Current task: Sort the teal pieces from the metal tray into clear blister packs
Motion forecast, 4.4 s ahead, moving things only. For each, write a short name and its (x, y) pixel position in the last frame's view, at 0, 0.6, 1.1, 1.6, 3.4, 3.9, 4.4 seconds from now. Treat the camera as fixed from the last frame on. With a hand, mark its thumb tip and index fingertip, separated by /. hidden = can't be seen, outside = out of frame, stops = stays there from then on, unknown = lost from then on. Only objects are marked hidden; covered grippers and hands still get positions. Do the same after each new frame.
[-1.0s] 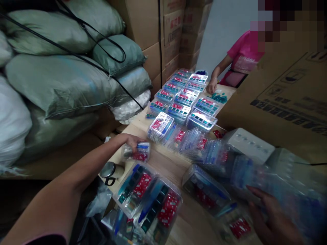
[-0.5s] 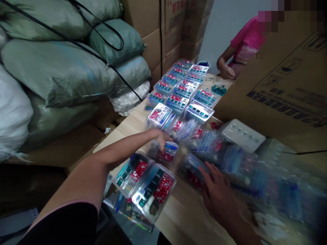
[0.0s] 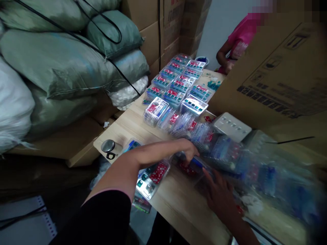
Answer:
double stack of filled blister packs: (151, 176) (144, 167) (143, 139) hidden hidden (144, 117) (144, 117)
right hand: (209, 183)/(204, 168) (157, 187)/(159, 177) unknown

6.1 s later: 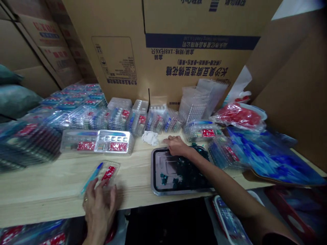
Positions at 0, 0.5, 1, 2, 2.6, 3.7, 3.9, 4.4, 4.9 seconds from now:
metal tray of teal pieces: (184, 170) (185, 169) (180, 167) (180, 167) (183, 165) (189, 165) stops
left hand: (115, 186)/(108, 180) (152, 157)/(143, 150) (144, 162)/(138, 152) (178, 177)/(179, 169) (175, 164)/(172, 161) (176, 144)/(173, 144) (182, 164)/(179, 150) (168, 172)/(169, 162) (186, 157)/(182, 150)
right hand: (171, 147)/(165, 142) (180, 155)/(178, 147) (194, 158)/(188, 153) (185, 157)/(179, 154) (194, 155)/(193, 144) (200, 154)/(198, 144) (192, 159)/(190, 147) (188, 165)/(186, 158) (201, 171)/(195, 165)

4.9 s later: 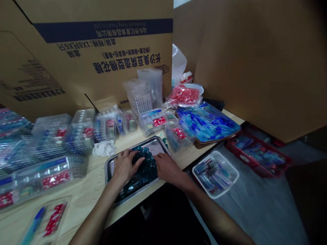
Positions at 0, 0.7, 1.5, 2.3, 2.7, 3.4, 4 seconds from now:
metal tray of teal pieces: (138, 169) (137, 170) (137, 172) (132, 173) (133, 174) (136, 171) (136, 170)
left hand: (143, 157)/(140, 150) (126, 162)/(128, 154) (127, 179)/(127, 173) (126, 188)/(126, 180) (125, 190)/(130, 180) (118, 204)/(125, 194) (77, 232)/(78, 223)
right hand: (158, 164)/(154, 160) (166, 173)/(159, 162) (158, 161)/(150, 158) (162, 167)/(162, 162) (162, 166)/(162, 163) (164, 163)/(163, 162) (165, 164)/(164, 165)

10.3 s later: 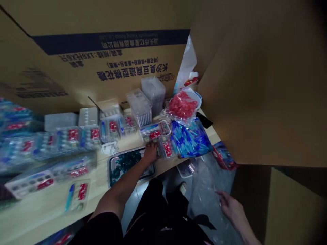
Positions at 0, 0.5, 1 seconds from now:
clear plastic bag: (211, 194) (206, 203) (211, 184)
left hand: (158, 156)/(157, 144) (159, 145)/(158, 143) (152, 147)/(152, 147)
right hand: (222, 198)/(216, 193) (224, 203)/(218, 198) (229, 180)/(224, 176)

